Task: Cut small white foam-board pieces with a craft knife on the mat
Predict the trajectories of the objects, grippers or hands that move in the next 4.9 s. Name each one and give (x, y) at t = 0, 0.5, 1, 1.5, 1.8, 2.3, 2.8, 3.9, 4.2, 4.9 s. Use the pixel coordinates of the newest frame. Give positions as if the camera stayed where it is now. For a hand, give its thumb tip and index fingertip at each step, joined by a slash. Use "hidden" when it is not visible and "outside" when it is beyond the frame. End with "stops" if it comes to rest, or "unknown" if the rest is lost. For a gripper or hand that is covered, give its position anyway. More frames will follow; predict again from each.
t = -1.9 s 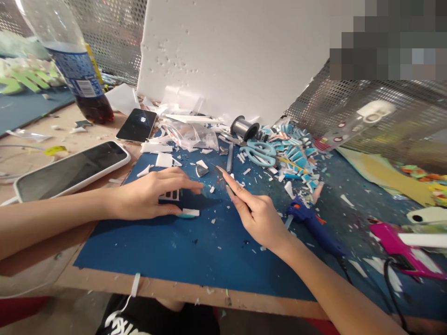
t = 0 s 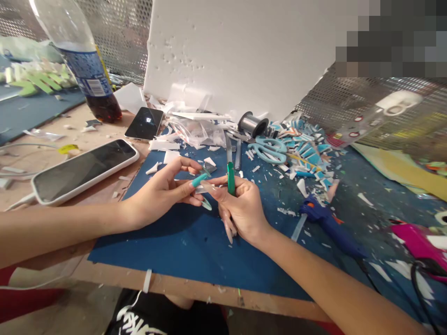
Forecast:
green craft knife: (230, 175) (228, 177) (225, 174) (217, 188) (213, 189) (211, 191) (210, 192) (207, 198) stops
small white foam-board strip: (205, 188) (205, 201) (203, 203) (195, 185) (194, 185) (194, 188) (194, 188) (198, 193) stops
left hand: (200, 182)/(199, 172) (198, 210)/(213, 162) (198, 212)/(211, 180) (197, 195)/(195, 159) (196, 195)/(194, 160) (197, 193)/(194, 158) (197, 194)/(195, 158) (198, 199)/(201, 164) (197, 196)/(201, 163) (197, 195)/(200, 162)
right hand: (210, 184)/(208, 190) (206, 191)/(214, 198) (210, 186)/(213, 193) (220, 190)/(225, 213) (217, 192)/(224, 216) (216, 192)/(225, 217) (214, 193)/(225, 220) (210, 197)/(224, 223) stops

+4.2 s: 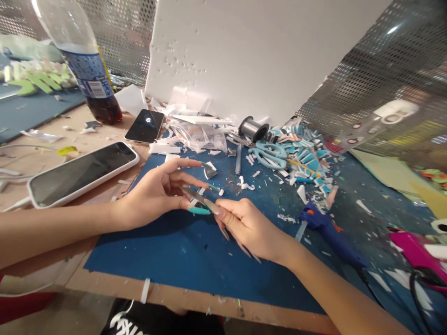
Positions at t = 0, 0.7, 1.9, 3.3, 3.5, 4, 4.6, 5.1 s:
green craft knife: (207, 204) (207, 203) (204, 208) (226, 196) (226, 196) (209, 197) (202, 205) (202, 204)
small white foam-board strip: (198, 196) (198, 196) (200, 199) (197, 196) (198, 196) (193, 188) (197, 192) (197, 193)
left hand: (198, 203)/(201, 169) (198, 201)/(200, 168) (196, 206)/(204, 171) (200, 205)/(196, 179) (200, 208)/(201, 177) (198, 196)/(191, 164) (196, 202)/(198, 172) (195, 203)/(199, 173)
right hand: (212, 205)/(226, 232) (212, 205)/(225, 231) (208, 210)/(222, 236) (210, 205)/(200, 203) (208, 207)/(202, 203) (216, 200)/(217, 220) (211, 207)/(218, 231) (210, 208)/(219, 232)

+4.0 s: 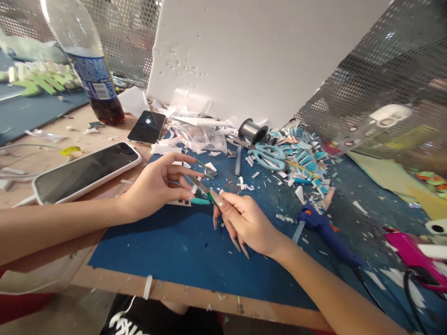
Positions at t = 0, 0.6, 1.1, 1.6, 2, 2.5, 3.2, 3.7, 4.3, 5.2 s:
green craft knife: (210, 196) (203, 204) (203, 204) (204, 207) (203, 208) (229, 196) (227, 199) (231, 195) stops
small white foam-board strip: (195, 188) (198, 192) (199, 192) (198, 194) (198, 194) (198, 193) (200, 196) (201, 193) (204, 190) (198, 186)
left hand: (200, 195)/(193, 164) (198, 201)/(200, 173) (197, 202)/(200, 173) (196, 203)/(202, 173) (194, 203)/(202, 173) (198, 201)/(203, 172) (199, 199)/(205, 179) (192, 195)/(211, 186) (196, 202)/(210, 185) (198, 188)/(206, 181)
right hand: (217, 199)/(218, 220) (212, 207)/(219, 229) (211, 207)/(219, 231) (210, 209)/(220, 231) (209, 211)/(218, 233) (210, 205)/(217, 203) (208, 200)/(206, 203) (211, 195)/(211, 198) (217, 195)/(212, 198) (215, 194)/(199, 197)

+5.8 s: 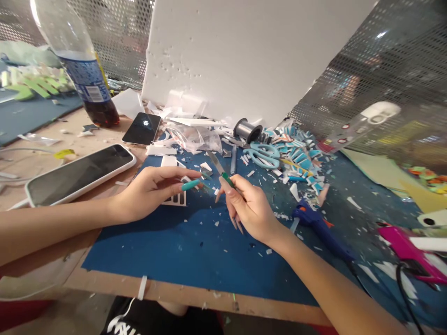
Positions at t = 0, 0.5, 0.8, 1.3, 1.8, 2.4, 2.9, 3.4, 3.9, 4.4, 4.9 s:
green craft knife: (226, 178) (220, 184) (210, 193) (210, 192) (209, 192) (207, 194) (204, 197) (205, 199) (204, 200) stops
small white foam-board strip: (186, 181) (188, 181) (188, 179) (188, 181) (187, 182) (188, 185) (187, 184) (186, 186) (186, 188) (187, 190) (187, 192)
left hand: (187, 184)/(200, 176) (190, 185)/(200, 173) (192, 183)/(193, 184) (191, 185)/(192, 189) (188, 185)/(193, 188) (192, 189)/(196, 193) (187, 194)/(198, 171) (182, 195)/(196, 171) (185, 198)/(196, 174) (188, 196)/(199, 178) (190, 202)/(200, 183)
right hand: (226, 186)/(224, 197) (219, 191)/(220, 204) (217, 199)/(220, 213) (215, 201)/(223, 214) (215, 201)/(218, 212) (213, 201)/(215, 210) (214, 199)/(213, 193) (216, 200)/(211, 189) (216, 202)/(211, 190) (215, 202)/(209, 191) (214, 203)/(207, 192)

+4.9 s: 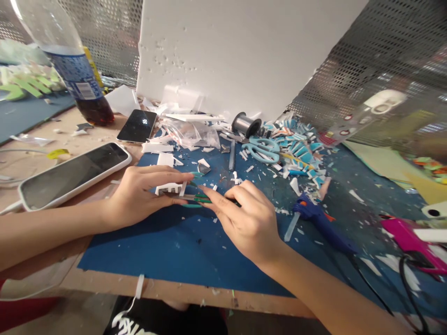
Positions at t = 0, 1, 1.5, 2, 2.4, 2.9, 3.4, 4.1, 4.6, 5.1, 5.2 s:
green craft knife: (198, 198) (194, 199) (195, 196) (196, 194) (195, 194) (195, 197) (196, 197) (198, 192) (204, 179) (194, 196) (195, 195)
small white foam-board strip: (183, 189) (185, 195) (186, 193) (183, 190) (182, 193) (183, 198) (183, 200) (186, 194) (191, 180) (183, 198) (180, 198)
left hand: (186, 199)/(196, 180) (188, 204)/(200, 187) (188, 200)/(200, 183) (187, 196)/(193, 181) (189, 204)/(196, 184) (189, 209)/(196, 188) (188, 210)/(196, 192) (188, 206)/(198, 175) (188, 193)/(190, 190) (191, 212)/(183, 224) (189, 212)/(183, 224)
right hand: (211, 200)/(204, 188) (206, 199)/(199, 188) (209, 199)/(202, 183) (214, 195)/(205, 182) (213, 197)/(205, 184) (209, 197)/(207, 186) (207, 198)/(207, 187) (206, 195)/(208, 184) (216, 188)/(210, 188) (210, 195)/(203, 201) (212, 195)/(205, 200)

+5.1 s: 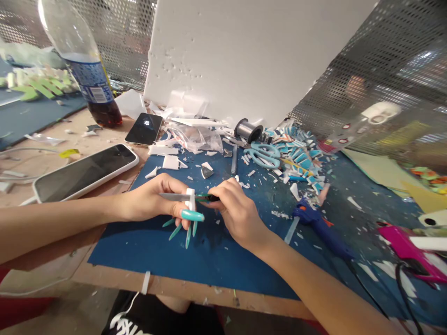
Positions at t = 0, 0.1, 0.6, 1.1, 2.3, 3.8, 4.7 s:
green craft knife: (200, 197) (201, 197) (195, 203) (200, 194) (222, 194) (210, 199) (207, 204)
small white foam-board strip: (191, 199) (189, 199) (188, 210) (188, 214) (199, 188) (192, 188) (194, 194)
left hand: (199, 212)/(190, 224) (198, 211)/(191, 224) (197, 225)/(192, 238) (196, 226)/(183, 239) (198, 183)/(184, 198) (186, 193)/(188, 167) (188, 197)/(196, 176)
right hand: (215, 198)/(208, 203) (217, 197)/(210, 201) (209, 201)/(202, 206) (217, 195)/(206, 198) (205, 196)/(202, 200) (215, 196)/(217, 216) (212, 201)/(215, 224)

